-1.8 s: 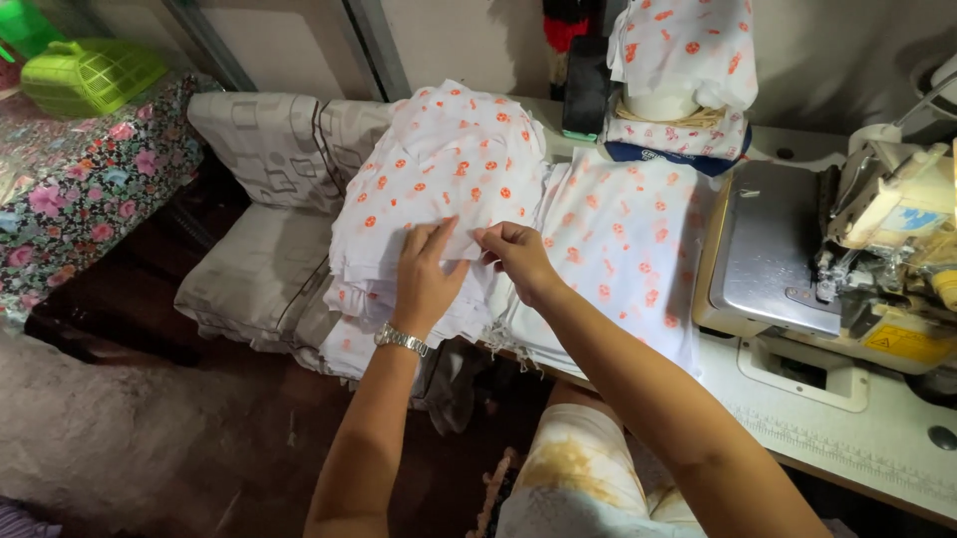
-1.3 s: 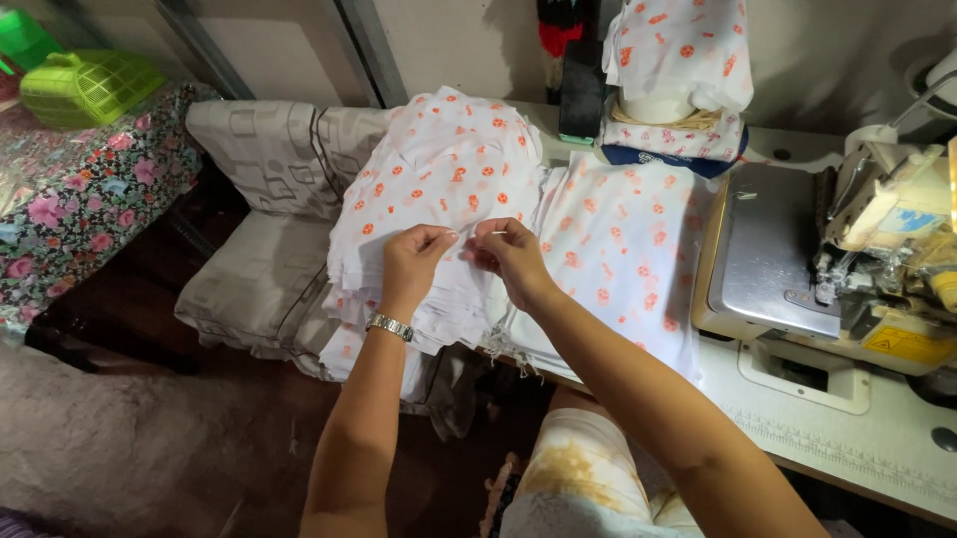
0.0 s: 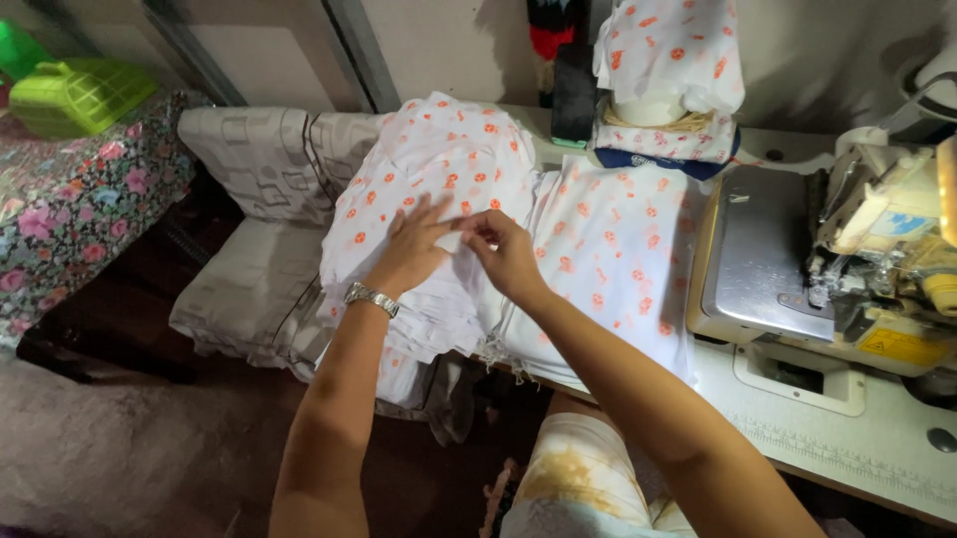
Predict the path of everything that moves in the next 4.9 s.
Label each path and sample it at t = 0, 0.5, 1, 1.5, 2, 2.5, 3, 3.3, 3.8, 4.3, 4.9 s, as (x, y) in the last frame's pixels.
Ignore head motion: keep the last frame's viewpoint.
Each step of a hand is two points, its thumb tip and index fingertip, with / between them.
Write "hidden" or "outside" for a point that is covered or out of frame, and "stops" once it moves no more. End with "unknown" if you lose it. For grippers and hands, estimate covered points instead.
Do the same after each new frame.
white fabric piece with orange prints: (419, 194) (425, 193) (228, 185) (301, 44) (401, 171) (404, 187) (410, 186) (410, 190) (414, 198) (412, 189) (418, 186)
left hand: (446, 256)/(468, 223) (363, 177)/(376, 177) (152, 190)/(161, 169) (166, 0)/outside (302, 187)/(322, 177) (448, 240)/(453, 232) (453, 229)/(455, 230) (449, 244)/(451, 242) (457, 277)/(467, 274) (447, 252)/(449, 245) (405, 205)/(382, 181)
right hand: (457, 235)/(459, 225) (462, 271)/(446, 249) (462, 273)/(440, 247) (472, 286)/(446, 256) (475, 293)/(450, 266) (474, 285)/(460, 266) (498, 256)/(488, 246) (485, 257)/(478, 245) (476, 267)/(474, 271) (469, 256)/(469, 236) (459, 260)/(460, 256)

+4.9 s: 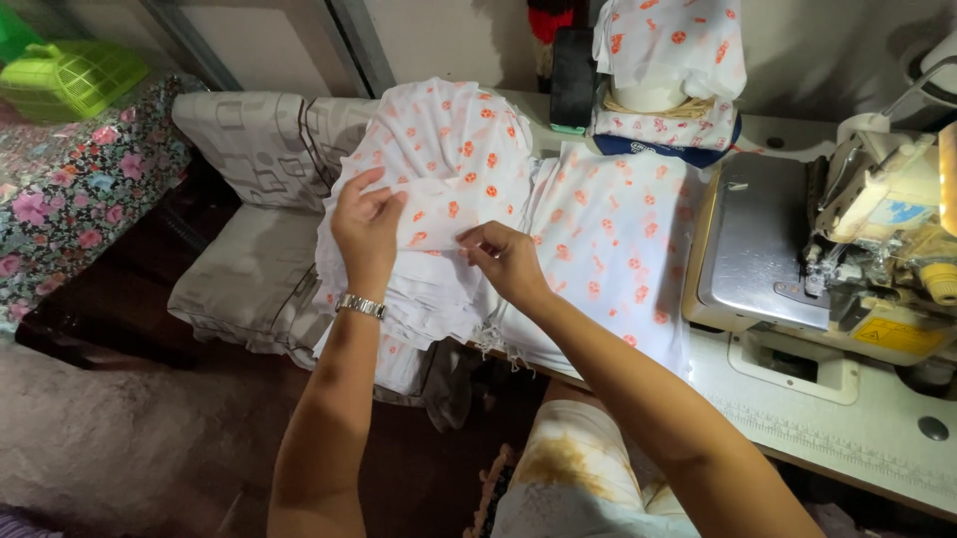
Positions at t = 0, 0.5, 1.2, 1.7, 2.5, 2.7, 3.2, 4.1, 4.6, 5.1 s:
white fabric piece with orange prints: (416, 176) (412, 163) (410, 161) (410, 162) (412, 161) (422, 181) (398, 153) (611, 325) (690, 347) (696, 402)
left hand: (402, 196)/(379, 171) (439, 216)/(431, 176) (429, 207)/(419, 174) (430, 220)/(416, 192) (436, 203)/(434, 199) (382, 150)/(381, 153) (285, 97)/(288, 96) (614, 109)/(611, 106) (764, 196)/(752, 197) (822, 297)/(805, 291)
right hand: (457, 252)/(458, 248) (450, 213)/(452, 208) (450, 214)/(449, 210) (445, 208)/(450, 204) (457, 206)/(459, 205) (468, 265)/(452, 238) (483, 293)/(460, 257) (623, 275)/(640, 247) (718, 331)/(691, 326) (683, 339)/(675, 324)

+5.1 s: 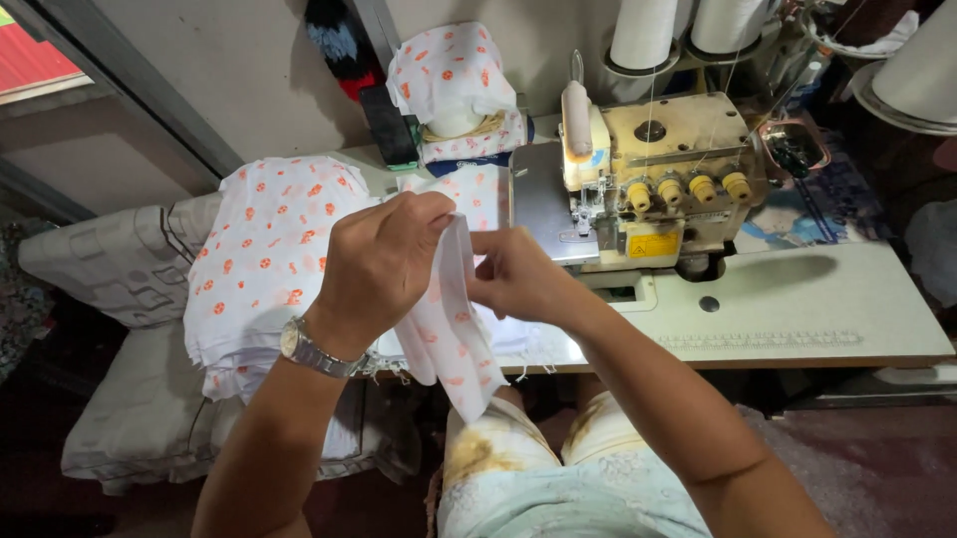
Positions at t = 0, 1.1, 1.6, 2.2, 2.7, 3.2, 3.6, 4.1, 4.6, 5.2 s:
white fabric piece with orange prints: (446, 321) (456, 293) (472, 305) (477, 297) (472, 293) (470, 281) (466, 282) (444, 275) (438, 286) (448, 293)
left hand: (446, 212)/(449, 214) (402, 167)/(408, 157) (464, 192)/(473, 187) (448, 186)/(456, 179) (454, 175)/(456, 169) (429, 164)/(437, 157) (435, 159)/(442, 155) (399, 156)/(404, 154) (371, 165)/(379, 158) (311, 195)/(315, 195)
right hand: (448, 285)/(442, 276) (562, 351)/(559, 354) (509, 313)/(510, 308) (538, 276)/(516, 280) (502, 328)/(515, 328) (549, 325)/(547, 330) (532, 323)/(529, 326) (517, 322)/(507, 327) (508, 321)/(512, 315) (592, 281)/(588, 276)

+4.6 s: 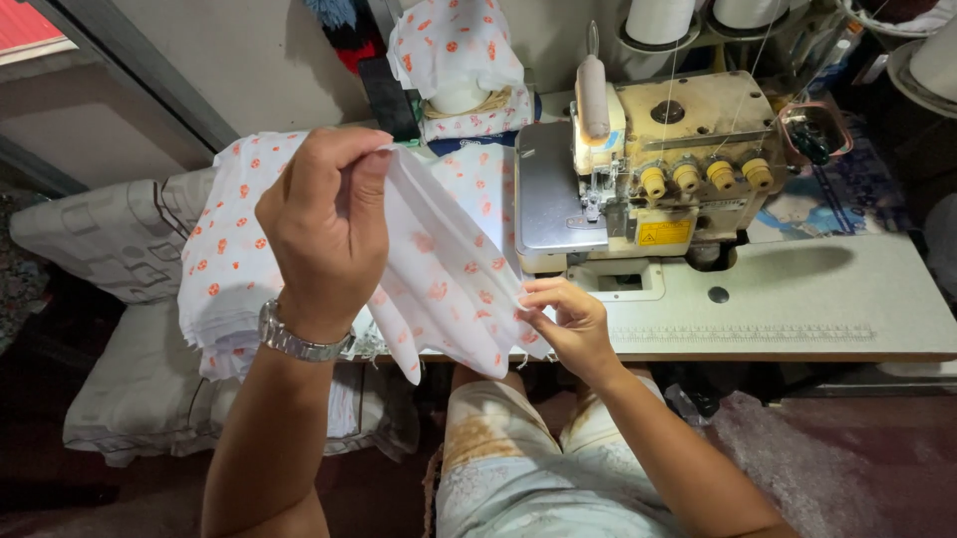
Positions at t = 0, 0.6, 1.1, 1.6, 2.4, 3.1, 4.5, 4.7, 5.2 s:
white fabric piece with orange prints: (441, 276) (451, 284) (526, 297) (507, 320) (539, 297) (536, 294) (550, 305) (542, 302) (535, 289)
left hand: (371, 147)/(380, 138) (305, 177)/(310, 177) (374, 233)/(379, 233) (472, 154)/(479, 150) (579, 200)/(580, 194) (579, 195)/(581, 189) (585, 221)/(571, 224) (585, 233)/(579, 234) (586, 249)/(599, 223)
right hand: (513, 311)/(517, 305) (603, 273)/(600, 268) (675, 360)/(663, 349) (607, 413)/(603, 413) (581, 278)/(597, 273) (587, 274)/(595, 272) (593, 295)/(603, 289) (596, 298)/(603, 293) (604, 286)/(614, 283)

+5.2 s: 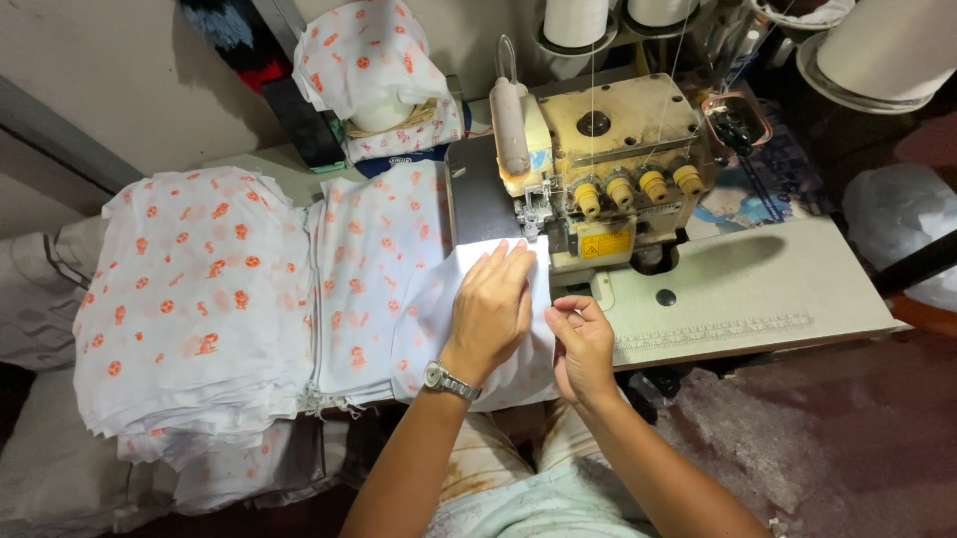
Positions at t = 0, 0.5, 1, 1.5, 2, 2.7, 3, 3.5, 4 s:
left hand: (525, 282)/(534, 253) (526, 283)/(534, 251) (519, 291)/(529, 257) (442, 326)/(450, 311) (561, 480)/(552, 454) (471, 390)/(471, 382) (457, 377)/(457, 368) stops
right hand: (550, 311)/(560, 306) (554, 306)/(564, 300) (535, 333)/(545, 312) (545, 411)/(533, 402) (557, 402)/(532, 408) (553, 396)/(548, 387) (549, 397)/(546, 394) stops

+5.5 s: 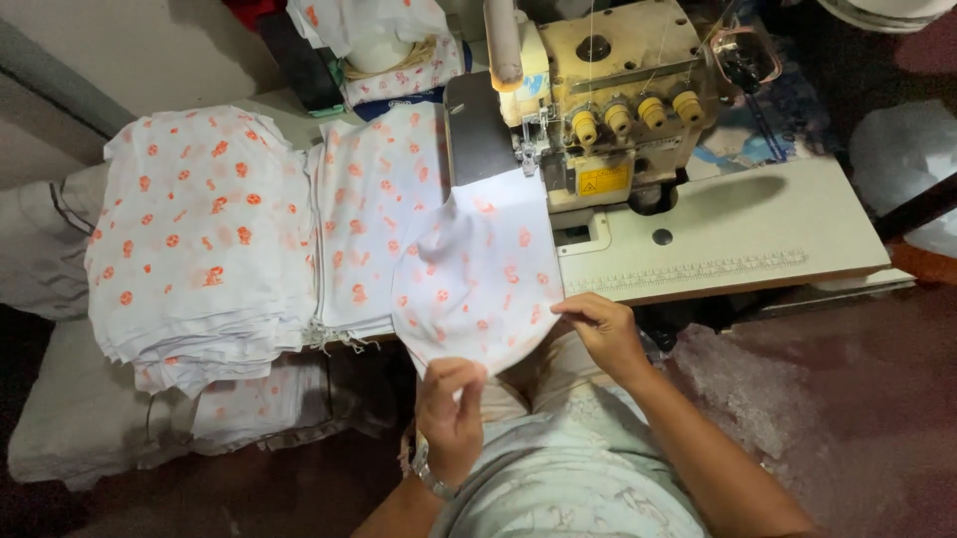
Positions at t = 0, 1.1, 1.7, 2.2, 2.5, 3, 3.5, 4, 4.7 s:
white fabric piece with orange prints: (478, 281) (494, 254) (496, 247) (499, 244) (498, 244) (497, 236) (497, 220) (497, 203) (487, 179)
left hand: (478, 376)/(480, 374) (495, 198)/(494, 194) (494, 194)/(495, 189) (494, 192)/(494, 187) (494, 192)/(494, 187) (489, 182)/(479, 174) (495, 172)/(486, 175) (493, 182)/(488, 166) (483, 175)/(479, 146)
right hand: (566, 316)/(555, 310) (556, 314)/(551, 312) (557, 314)/(553, 312) (559, 315)/(553, 314) (558, 314)/(553, 315) (553, 297)/(549, 298) (540, 279)/(543, 273) (541, 255)/(542, 249) (538, 216)/(539, 212)

